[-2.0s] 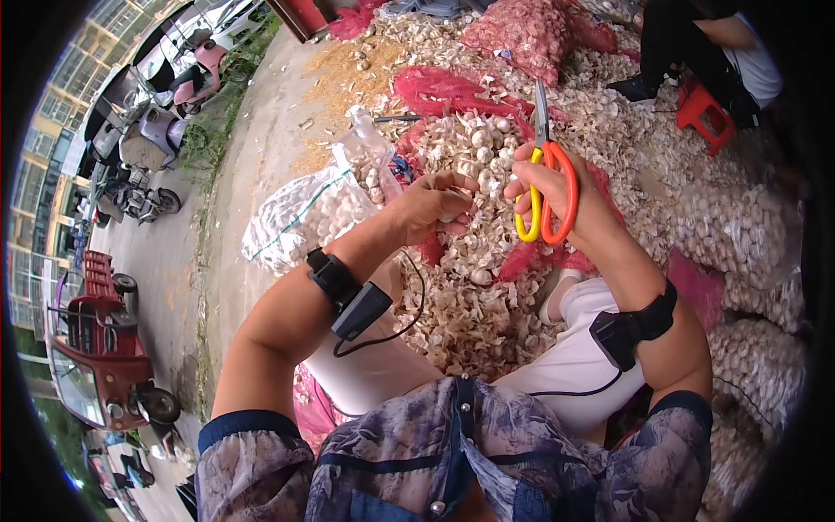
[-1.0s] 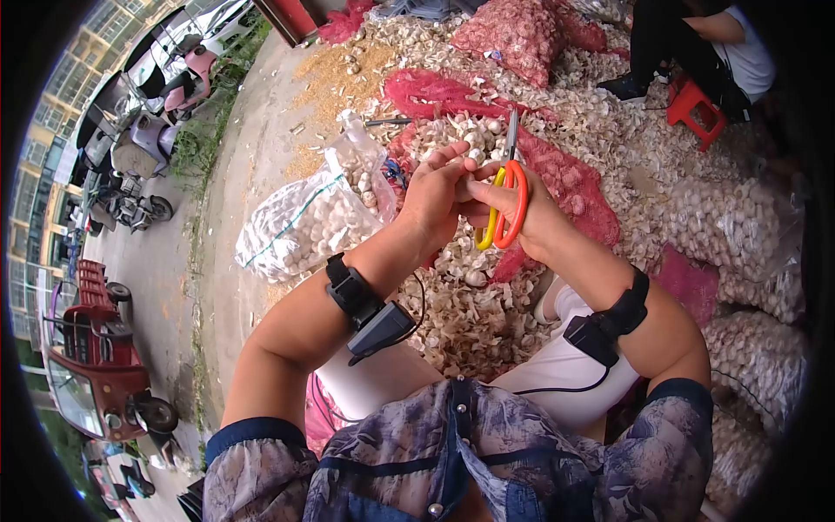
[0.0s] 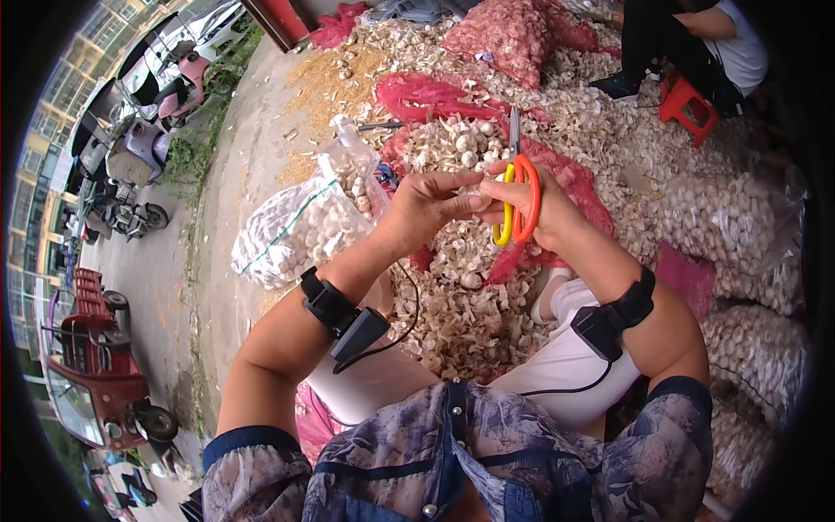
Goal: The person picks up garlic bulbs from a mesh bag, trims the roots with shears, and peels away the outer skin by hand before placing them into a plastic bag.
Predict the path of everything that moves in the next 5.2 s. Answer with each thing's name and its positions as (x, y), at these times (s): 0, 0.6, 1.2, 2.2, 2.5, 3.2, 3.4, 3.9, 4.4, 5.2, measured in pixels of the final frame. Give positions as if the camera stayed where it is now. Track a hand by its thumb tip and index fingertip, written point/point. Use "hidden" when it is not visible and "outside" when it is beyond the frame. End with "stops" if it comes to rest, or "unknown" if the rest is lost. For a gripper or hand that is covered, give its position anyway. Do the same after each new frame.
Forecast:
shears with orange and yellow handles: (517, 179) (523, 172) (528, 167) (597, 176) (599, 173) (576, 161) (562, 167) (526, 187) (513, 191) (516, 185)
large garlic bulb: (470, 279) (470, 279) (470, 279) (470, 279) (474, 278) (486, 274) (492, 272) (461, 191) (471, 207) (467, 201)
left hand: (480, 201)/(485, 181) (462, 182)/(465, 171) (473, 179)/(461, 147) (475, 264)/(477, 258) (463, 303)/(472, 287) (463, 309)/(464, 297) (500, 264)/(503, 255) (462, 200)/(466, 164) (450, 178)/(460, 176) (433, 169)/(427, 174)
right hand: (487, 185)/(491, 172) (489, 176)/(496, 159) (492, 174)/(504, 156) (574, 172)/(564, 152) (574, 169)/(565, 151) (549, 160)/(546, 145) (533, 171)/(531, 154) (494, 186)/(494, 176) (482, 190)/(477, 180) (478, 202)/(486, 172)

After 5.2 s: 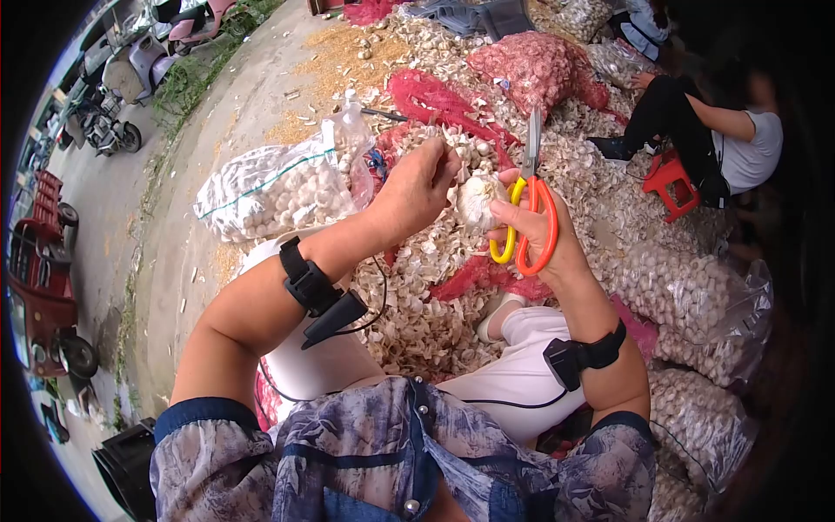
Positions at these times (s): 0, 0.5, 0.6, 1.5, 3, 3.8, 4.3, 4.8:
large garlic bulb: (481, 202) (487, 197) (484, 198) (473, 209) (495, 185) (488, 191) (489, 202) (493, 197)
left hand: (456, 165)/(447, 167) (468, 171)/(467, 176) (463, 169)/(463, 175) (467, 165)/(461, 175) (475, 203)/(481, 182) (481, 207)/(483, 168) (478, 209)/(477, 192) (478, 215)/(484, 192)
right hand: (495, 205)/(503, 182) (506, 198)/(509, 171) (506, 200)/(506, 173) (492, 206)/(493, 177) (512, 185)/(511, 174) (518, 179)/(510, 175) (507, 187)/(501, 179) (513, 186)/(510, 179)

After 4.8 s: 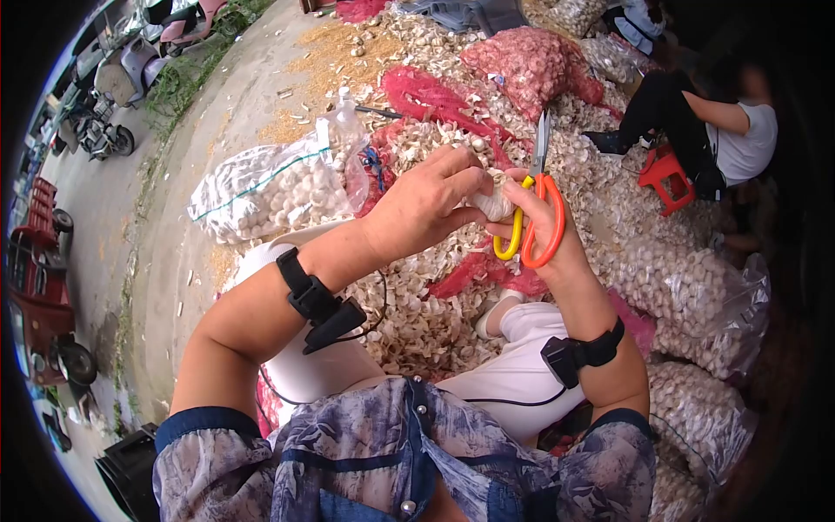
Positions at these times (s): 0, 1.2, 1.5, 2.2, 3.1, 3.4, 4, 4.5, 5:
shears with orange and yellow handles: (535, 197) (542, 194) (535, 195) (528, 194) (516, 204) (523, 206) (536, 201) (545, 198) (532, 197)
large garlic bulb: (492, 196) (495, 185) (488, 192) (486, 193) (475, 209) (478, 212) (496, 205) (505, 201) (487, 200)
left hand: (478, 214)/(485, 191) (481, 192)/(474, 205) (471, 195)/(472, 196) (474, 192)/(470, 169) (459, 202)/(464, 187) (456, 202)/(464, 189) (476, 217)/(479, 196) (468, 168)/(464, 183) (472, 172)/(469, 187)
right hand: (513, 184)/(509, 177) (521, 180)/(525, 170) (503, 193)/(514, 174) (494, 211)/(507, 176) (489, 228)/(494, 187) (496, 227)/(496, 185) (523, 208)/(508, 179) (537, 205)/(520, 171) (515, 210)/(500, 168)

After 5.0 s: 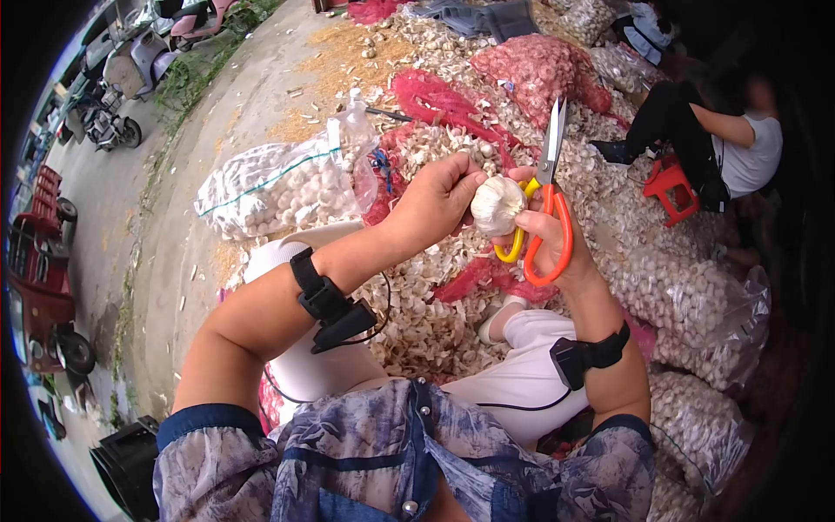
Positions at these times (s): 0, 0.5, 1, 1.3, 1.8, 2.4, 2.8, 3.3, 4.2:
shears with orange and yellow handles: (543, 205) (544, 204) (547, 208) (546, 208) (546, 208) (543, 214) (541, 213) (544, 217) (531, 227)
left hand: (485, 178)/(481, 192) (489, 186)/(488, 166) (492, 196)/(494, 186) (488, 185)/(481, 182) (482, 182)/(491, 182) (496, 218)/(501, 193) (494, 214)/(495, 194) (499, 217)/(484, 196) (482, 200)/(476, 189)
right hand: (526, 216)/(513, 175) (529, 192)/(521, 171) (529, 194)/(525, 181) (523, 198)/(522, 182) (526, 195)/(518, 183) (524, 195)/(517, 188) (523, 197)/(519, 188) (529, 192)/(526, 186) (512, 202)/(524, 200)

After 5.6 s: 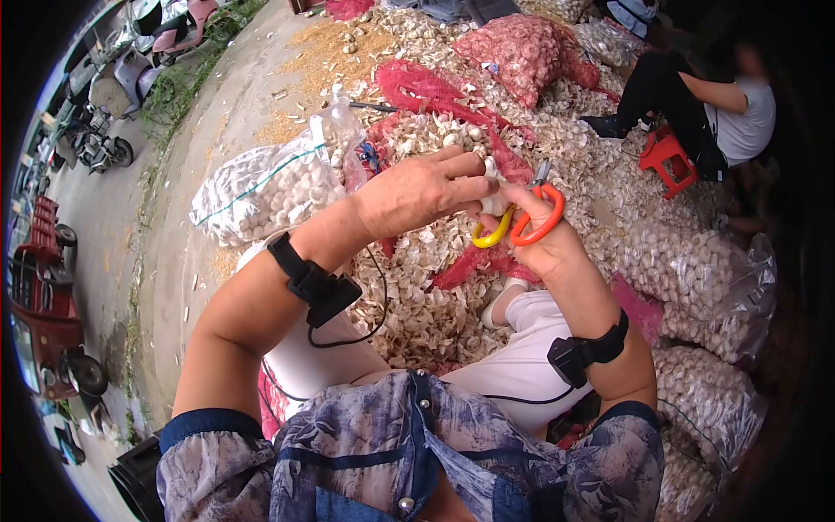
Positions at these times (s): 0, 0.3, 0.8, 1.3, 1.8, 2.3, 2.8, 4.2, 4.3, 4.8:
shears with orange and yellow handles: (526, 209) (519, 211) (532, 199) (537, 191) (524, 194) (522, 195) (521, 192) (520, 194) (521, 196) (487, 199)
large garlic bulb: (493, 194) (487, 200) (495, 177) (497, 175) (487, 184) (483, 194) (486, 203) (475, 189) (475, 190) (457, 197)
left hand: (473, 210)/(484, 193) (473, 217)/(478, 198) (464, 200)/(461, 187) (459, 174)/(442, 176) (474, 200)/(467, 193) (416, 180)/(421, 172) (468, 204)/(476, 191) (469, 150)/(476, 174) (467, 151)/(474, 176) (429, 195)/(427, 193)
right hand: (505, 187)/(499, 182) (499, 193)/(492, 189) (523, 174)/(505, 171) (524, 174)/(502, 164) (509, 170)/(493, 171) (502, 176)/(497, 184) (490, 182)/(500, 180) (495, 185)/(497, 168) (496, 186)/(494, 168) (477, 171)/(450, 186)

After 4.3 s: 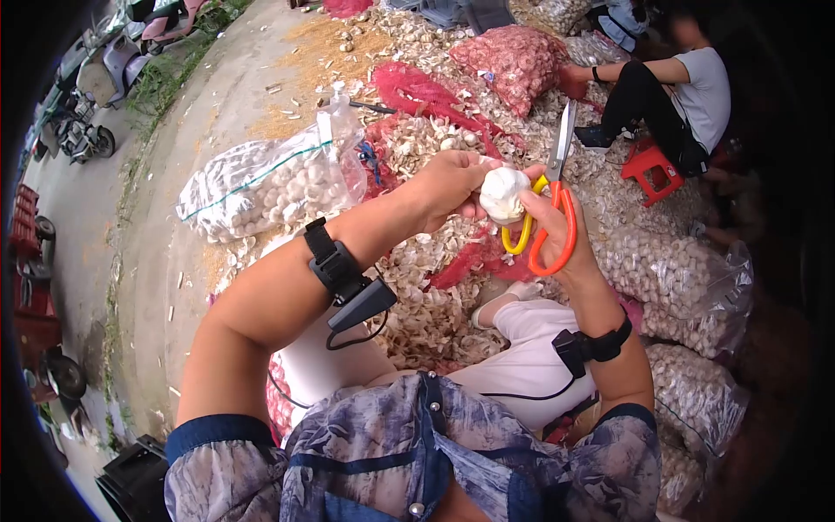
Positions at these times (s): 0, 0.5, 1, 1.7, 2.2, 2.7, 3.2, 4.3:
shears with orange and yellow handles: (548, 202) (509, 204) (512, 213) (513, 220) (520, 217) (523, 224) (516, 224) (532, 219)
large garlic bulb: (505, 194) (480, 200) (492, 206) (501, 204) (505, 198) (506, 205) (492, 212) (510, 204)
left hand: (498, 159)/(501, 181) (452, 197)/(449, 195) (492, 210)/(494, 197) (495, 210)/(485, 216) (492, 209)/(484, 218) (490, 207)/(477, 211) (474, 222)/(467, 215) (500, 210)/(499, 216)
right hand: (529, 192)/(523, 176) (502, 177)/(476, 190) (507, 192)/(487, 205) (518, 194)/(488, 199) (524, 191)/(494, 193) (525, 201)/(501, 203) (516, 199)/(491, 208) (531, 194)/(514, 201)

